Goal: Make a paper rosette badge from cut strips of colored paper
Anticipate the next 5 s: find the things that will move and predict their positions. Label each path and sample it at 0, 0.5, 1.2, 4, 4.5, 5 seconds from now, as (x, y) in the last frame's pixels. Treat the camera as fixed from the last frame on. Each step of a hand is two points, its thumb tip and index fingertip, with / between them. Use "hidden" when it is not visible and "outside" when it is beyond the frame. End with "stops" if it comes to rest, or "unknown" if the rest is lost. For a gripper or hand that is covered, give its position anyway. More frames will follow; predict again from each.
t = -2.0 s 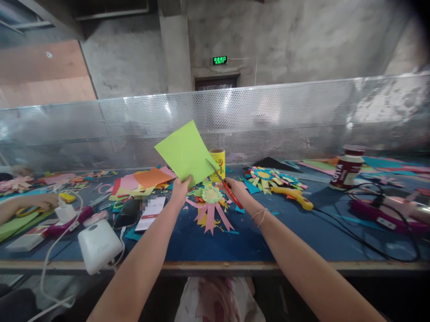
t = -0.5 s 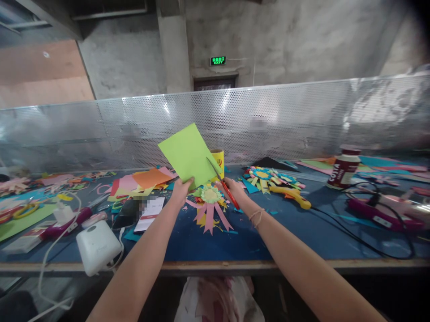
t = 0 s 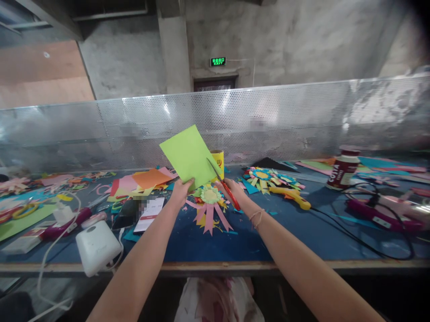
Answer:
light green paper sheet: (189, 157) (194, 159) (195, 161) (199, 161) (205, 164) (205, 164)
left hand: (196, 179)/(194, 177) (198, 181)/(197, 179) (197, 179)/(196, 178) (199, 179)/(200, 184) (202, 180)/(202, 186) (203, 181)/(204, 183)
right hand: (215, 183)/(222, 190) (217, 180)/(224, 189) (217, 182)/(223, 190) (218, 178)/(222, 187) (221, 175)/(223, 184) (223, 174)/(222, 182)

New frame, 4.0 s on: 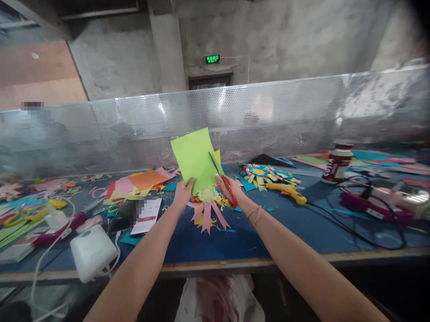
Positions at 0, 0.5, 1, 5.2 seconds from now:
light green paper sheet: (195, 160) (201, 162) (201, 163) (159, 186)
red and yellow scissors: (223, 181) (225, 180) (226, 178) (253, 181)
left hand: (195, 178)/(196, 183) (198, 180)/(199, 185) (199, 180)/(201, 182) (178, 183)/(178, 182)
right hand: (214, 176)/(218, 185) (217, 174)/(219, 182) (219, 172)/(219, 180) (250, 180)/(255, 178)

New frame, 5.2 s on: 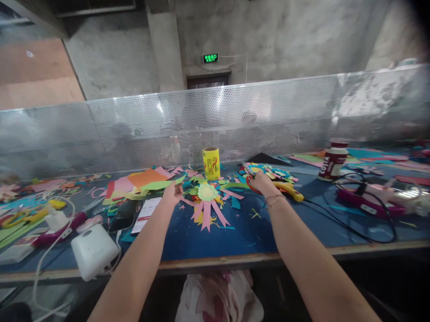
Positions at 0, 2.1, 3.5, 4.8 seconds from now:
red and yellow scissors: (251, 180) (242, 171) (223, 182) (211, 191)
light green paper strip: hidden (233, 177) (192, 181) (179, 176)
paper rosette with pink tails: (207, 198) (198, 196) (194, 200) (194, 200)
left hand: (177, 182)/(178, 181) (191, 190)/(186, 181) (192, 180)/(192, 180) (187, 175)/(184, 174)
right hand: (249, 179)/(254, 177) (234, 173)/(239, 167) (215, 181)/(219, 176) (200, 189)/(206, 190)

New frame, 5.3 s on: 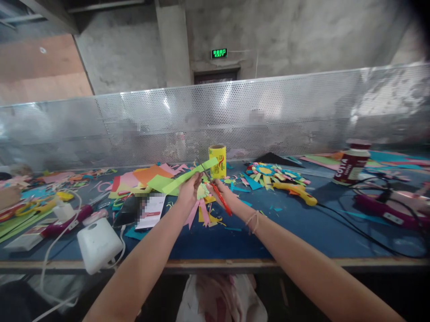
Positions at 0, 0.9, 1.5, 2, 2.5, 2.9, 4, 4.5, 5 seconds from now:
red and yellow scissors: (217, 191) (217, 190) (219, 190) (227, 188) (241, 199) stops
light green paper strip: (191, 174) (191, 174) (193, 175) (190, 178) (196, 178) (200, 178) (207, 183) (208, 185) (210, 193)
yellow hot glue gun: (296, 190) (296, 190) (296, 190) (296, 190) (296, 190) (296, 190) hidden hidden (307, 140)
left hand: (198, 173)/(197, 173) (199, 174)/(197, 173) (200, 174)/(199, 174) (200, 176)/(200, 175) (206, 180)/(205, 183) (216, 185)/(213, 188) (208, 183)/(208, 189) (211, 187)/(217, 183) (210, 182)/(210, 188)
right hand: (205, 186)/(213, 189) (207, 185)/(215, 190) (208, 183)/(213, 190) (217, 183)/(222, 182) (230, 183)/(229, 178) (214, 190)/(216, 186) unknown

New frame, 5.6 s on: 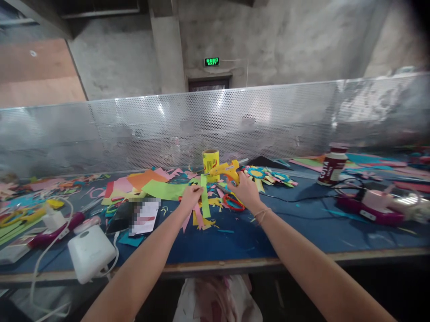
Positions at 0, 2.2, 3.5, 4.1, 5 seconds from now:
light green paper strip: hidden (200, 193) (209, 189) (211, 190) (212, 191)
yellow hot glue gun: (227, 171) (271, 187) (280, 191) stops
right hand: (228, 180)/(234, 176) (271, 185)/(281, 181) (212, 188)/(215, 195) (213, 187)/(219, 195) (214, 189)/(221, 194)

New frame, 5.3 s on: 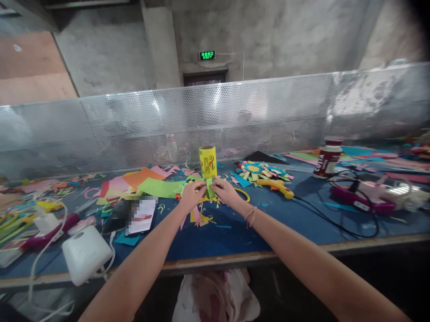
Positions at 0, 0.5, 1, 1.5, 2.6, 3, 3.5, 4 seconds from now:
left hand: (206, 188)/(210, 186) (207, 186)/(209, 187) (208, 186)/(208, 191) (208, 188)/(210, 191) (210, 189)/(211, 195) (211, 189)/(211, 195) (211, 189)/(210, 195) (210, 189)/(213, 190)
right hand: (211, 186)/(217, 191) (212, 186)/(218, 191) (212, 184)/(214, 183) stops

